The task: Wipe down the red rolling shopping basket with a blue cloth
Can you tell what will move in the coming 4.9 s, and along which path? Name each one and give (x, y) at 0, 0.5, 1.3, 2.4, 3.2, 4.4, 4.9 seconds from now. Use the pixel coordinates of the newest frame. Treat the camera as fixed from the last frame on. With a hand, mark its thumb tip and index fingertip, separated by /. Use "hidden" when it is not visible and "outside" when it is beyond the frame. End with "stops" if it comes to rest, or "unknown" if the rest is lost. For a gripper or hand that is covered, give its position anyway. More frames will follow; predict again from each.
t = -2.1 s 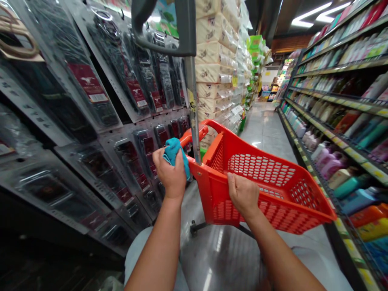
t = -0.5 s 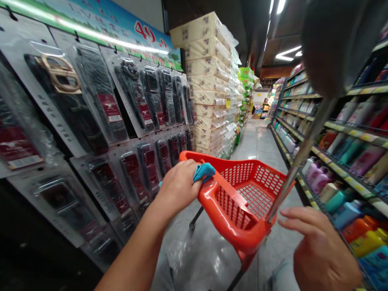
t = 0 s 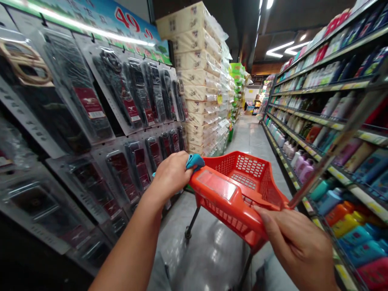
red rolling shopping basket: (242, 190) (241, 184) (241, 180) (253, 187) (238, 196) (239, 189) (235, 186)
blue cloth: (194, 162) (213, 175) (208, 181) (233, 199) (223, 243) (239, 207) (227, 204)
left hand: (194, 169)/(196, 172) (204, 183)/(209, 170) (207, 184)/(210, 179) (232, 203)/(232, 194) (225, 247)/(223, 234) (236, 214)/(236, 205) (225, 203)/(220, 198)
right hand: (264, 219)/(256, 218) (285, 195)/(276, 196) (214, 182)/(219, 193) (265, 216)/(276, 239) (278, 223)/(287, 240) (301, 209)/(311, 221) (230, 186)/(239, 190)

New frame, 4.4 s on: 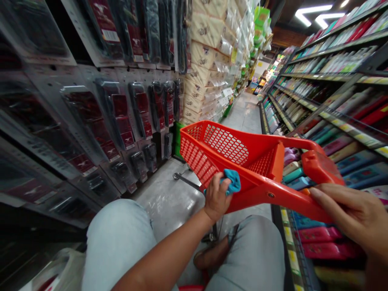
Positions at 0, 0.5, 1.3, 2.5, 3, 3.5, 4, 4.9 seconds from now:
red rolling shopping basket: (239, 166) (233, 162) (231, 165) (227, 163) (222, 164) (222, 164) (227, 165) (228, 167)
blue cloth: (230, 182) (217, 177) (200, 169) hidden (184, 186) (166, 177) (167, 175) (174, 195)
left hand: (226, 188)/(228, 180) (215, 175)/(210, 171) (201, 169)/(196, 164) unknown
right hand: (309, 196)/(310, 206) (230, 161)/(236, 166) (224, 158)/(233, 167) (227, 161)/(234, 170) (223, 163)/(230, 173) (223, 164)/(231, 174) (227, 164)/(234, 172) (198, 178)/(209, 190)

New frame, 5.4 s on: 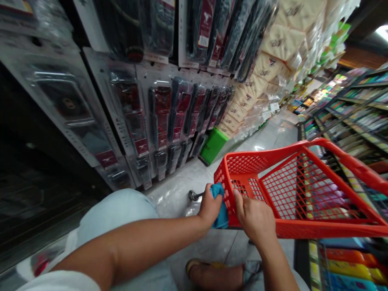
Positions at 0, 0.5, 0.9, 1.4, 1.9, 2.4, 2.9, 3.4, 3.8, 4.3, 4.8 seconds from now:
red rolling shopping basket: (282, 190) (285, 189) (284, 187) (290, 189) (289, 192) (290, 193) (296, 189) (290, 183) (286, 180) (282, 181) (280, 186)
blue cloth: (219, 204) (216, 181) (220, 193) (221, 180) (220, 182) (223, 185) (233, 194) (241, 200) (241, 198) (236, 191) (229, 191)
left hand: (218, 194)/(217, 185) (219, 173)/(215, 169) (221, 189)/(221, 181) (221, 179)/(220, 172) (227, 173)/(224, 169) (223, 182)/(228, 176) (231, 191)/(235, 184) (242, 197)/(248, 189) (239, 199)/(243, 191) (236, 191)/(240, 185) (235, 182)/(235, 177)
right hand: (236, 192)/(243, 209) (237, 193)/(243, 210) (241, 197)/(247, 214) (249, 216)/(255, 235) (258, 230)/(264, 249) (233, 191)/(235, 187) (248, 206)/(246, 207) (257, 205)/(261, 224) (265, 215)/(265, 234) (264, 227)/(263, 245) (264, 239)/(262, 256)

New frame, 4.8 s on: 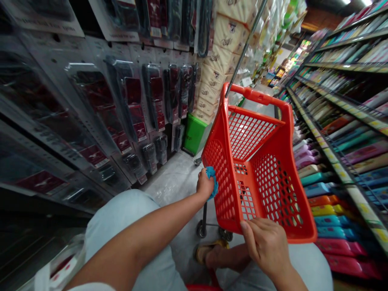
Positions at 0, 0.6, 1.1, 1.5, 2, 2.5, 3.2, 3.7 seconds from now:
blue cloth: (212, 180) (219, 157) (212, 154) (213, 153) (228, 209) (217, 176) (205, 167) (208, 148)
left hand: (216, 170)/(215, 165) (216, 163)/(217, 156) (215, 152)/(212, 147) (216, 153)/(212, 148) (225, 217)/(229, 207) (219, 168)/(215, 163) (205, 160)/(200, 157) (208, 148)/(206, 141)
right hand: (244, 222)/(245, 238) (243, 228)/(243, 242) (243, 229)/(243, 243) (242, 227)/(244, 242) (247, 227)/(248, 241) (252, 207)/(250, 206) (258, 203)/(256, 198) (255, 200)/(253, 197)

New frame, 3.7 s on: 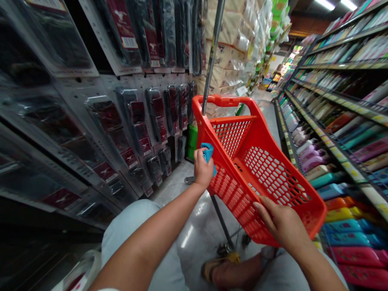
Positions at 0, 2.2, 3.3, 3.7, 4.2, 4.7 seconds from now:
red rolling shopping basket: (249, 168) (245, 164) (248, 172) (262, 180) (301, 186) (308, 185)
blue cloth: (209, 156) hidden (155, 131) (150, 130) (216, 175) (233, 145)
right hand: (257, 205)/(256, 202) (251, 175)/(256, 184) (262, 187)/(261, 194) (271, 190)/(270, 200) (285, 186)/(265, 177) (314, 196)/(303, 212)

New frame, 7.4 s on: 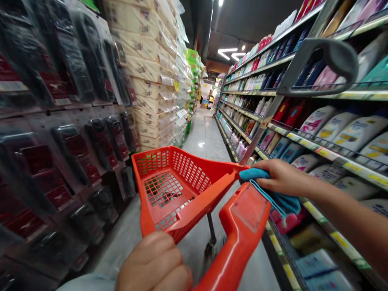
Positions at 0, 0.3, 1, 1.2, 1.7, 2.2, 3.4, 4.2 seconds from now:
red rolling shopping basket: hidden (177, 192) (184, 191) (195, 188) (216, 185) (211, 175) (194, 178) (203, 179)
blue cloth: (270, 190) (231, 179) (262, 185) (266, 229) (275, 225) (272, 201) (251, 180) (229, 191)
right hand: (254, 180)/(245, 180) (230, 183)/(226, 182) (230, 223)/(220, 220) (244, 262)/(230, 245) (265, 217)/(261, 205) (266, 197)/(266, 187) (250, 183)/(254, 180) (232, 190)/(234, 186)

